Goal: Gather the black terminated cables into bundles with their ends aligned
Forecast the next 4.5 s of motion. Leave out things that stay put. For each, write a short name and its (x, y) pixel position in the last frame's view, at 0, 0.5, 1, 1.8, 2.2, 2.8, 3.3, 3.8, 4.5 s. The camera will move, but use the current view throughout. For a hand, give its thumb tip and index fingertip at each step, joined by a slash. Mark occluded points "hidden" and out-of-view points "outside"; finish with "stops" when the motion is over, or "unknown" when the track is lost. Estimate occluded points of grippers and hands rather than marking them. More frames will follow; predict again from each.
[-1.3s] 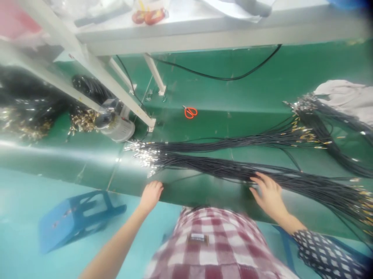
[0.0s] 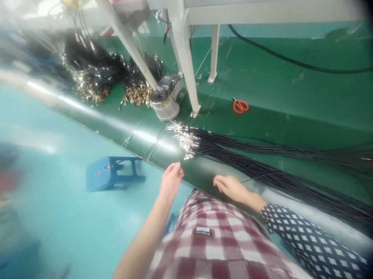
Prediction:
small bunch of black terminated cables: (195, 175) (186, 173) (183, 176) (185, 167) (185, 169) (178, 172) stops
left hand: (183, 165)/(182, 165) (182, 160)/(188, 167) (184, 163)/(186, 169) (187, 157)/(193, 158) (184, 156)/(193, 160) (177, 157)/(180, 163) (181, 160)/(187, 166) (180, 157)/(185, 160) (180, 155)/(185, 156)
right hand: (213, 180)/(213, 187) (220, 187)/(222, 191) (201, 156)/(201, 158) (191, 166)/(194, 169) (190, 169)/(190, 175) (198, 156)/(198, 158) (194, 163)/(192, 163) (192, 167)/(193, 169) (194, 169)/(194, 172)

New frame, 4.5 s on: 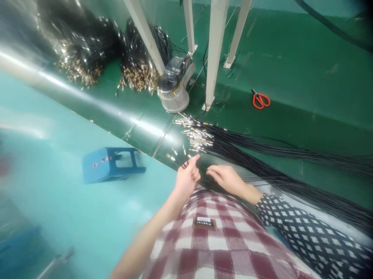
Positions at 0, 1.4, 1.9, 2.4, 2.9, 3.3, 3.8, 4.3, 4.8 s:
small bunch of black terminated cables: (194, 175) (196, 177) (196, 175) (185, 173) (188, 170) (189, 171) (191, 172) (185, 174) (189, 174)
left hand: (197, 157)/(200, 157) (205, 162)/(205, 164) (203, 158)/(210, 162) (173, 158)/(179, 172) (188, 151)/(194, 151) (194, 155)/(200, 153) (194, 156)/(201, 155) (182, 155)/(192, 163) (192, 159)/(193, 158)
right hand: (210, 171)/(209, 174) (207, 172)/(209, 180) (206, 176)/(211, 185) (213, 157)/(213, 158) (206, 169)/(207, 173) (205, 170)/(207, 176) (208, 178)/(209, 185) (214, 181)/(217, 186) (212, 162)/(212, 165)

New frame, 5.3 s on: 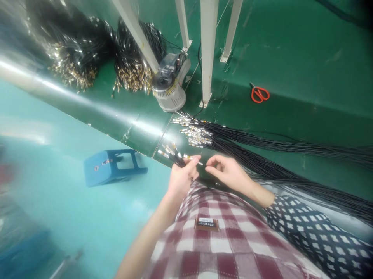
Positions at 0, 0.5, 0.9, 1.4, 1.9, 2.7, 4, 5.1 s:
small bunch of black terminated cables: (191, 172) (189, 172) (191, 171) (192, 172) (193, 173) (198, 171) (191, 172) (201, 171)
left hand: (201, 158)/(200, 158) (196, 156)/(196, 157) (193, 153)/(196, 151) (185, 153)/(187, 169) (194, 154)/(197, 154) (206, 154)/(204, 154) (187, 152)/(197, 162) (209, 153)/(210, 153)
right hand: (204, 168)/(205, 168) (228, 173)/(225, 168) (205, 173)/(205, 181) (221, 148)/(222, 148) (227, 158)/(228, 159) (232, 186)/(236, 192) (224, 173)/(227, 182) (231, 180)/(231, 183)

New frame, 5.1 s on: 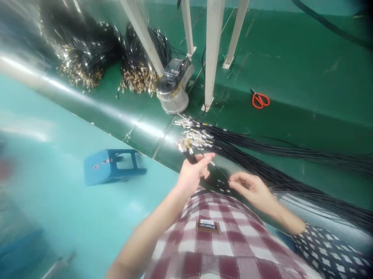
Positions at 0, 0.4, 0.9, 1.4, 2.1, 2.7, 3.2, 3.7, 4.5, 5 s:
small bunch of black terminated cables: (202, 172) (196, 171) (197, 170) (197, 171) (191, 171) (197, 171) (202, 175) (199, 171) (198, 173) (186, 179)
left hand: (209, 155)/(211, 155) (202, 154)/(206, 154) (201, 153)/(206, 151) (205, 160)/(209, 156) (190, 154)/(194, 167) (201, 156)/(203, 153) (213, 163)/(213, 160) (207, 158)/(205, 161) (198, 155)/(205, 163) (178, 157)/(181, 175)
right hand: (230, 182)/(231, 186) (231, 188)/(232, 187) (228, 185)/(227, 192) (222, 182)/(219, 184) (223, 171)/(224, 178) (223, 166)/(226, 169) (218, 172)/(223, 176) (215, 168)/(215, 170) (211, 172)/(213, 183) (213, 162)/(213, 168)

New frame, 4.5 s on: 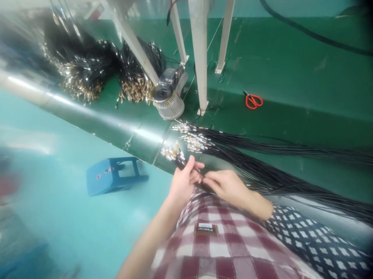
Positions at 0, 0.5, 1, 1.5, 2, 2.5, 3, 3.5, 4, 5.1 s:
small bunch of black terminated cables: (196, 177) (184, 183) (193, 176) (189, 177) (189, 176) (190, 179) (189, 181) (194, 176) (191, 174) (189, 171)
left hand: (195, 158)/(202, 166) (176, 162)/(179, 179) (199, 160)/(200, 159) (193, 160)/(195, 160) (194, 160)/(197, 155) (180, 158)/(187, 175) (187, 161)/(192, 166) (199, 158)/(203, 159) (193, 156)/(200, 158) (184, 152)/(197, 149)
right hand: (209, 175)/(211, 185) (211, 165)/(212, 171) (211, 175)/(212, 187) (221, 178)/(221, 180) (210, 171)/(209, 180) (241, 174)/(246, 188) (217, 158)/(219, 159) (212, 177)/(215, 173) (231, 179)/(230, 176) (191, 175)/(192, 173)

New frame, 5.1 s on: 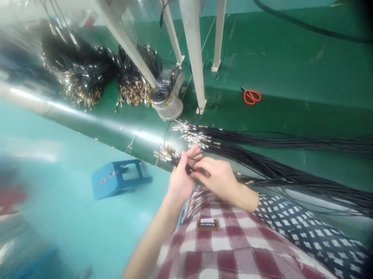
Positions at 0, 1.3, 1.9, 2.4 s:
left hand: (184, 150)/(197, 147) (192, 151)/(202, 150) (187, 150)/(202, 152) (184, 150)/(202, 150)
right hand: (192, 172)/(194, 171) (198, 175)/(197, 178) (233, 188)/(234, 191) (207, 169)/(210, 181)

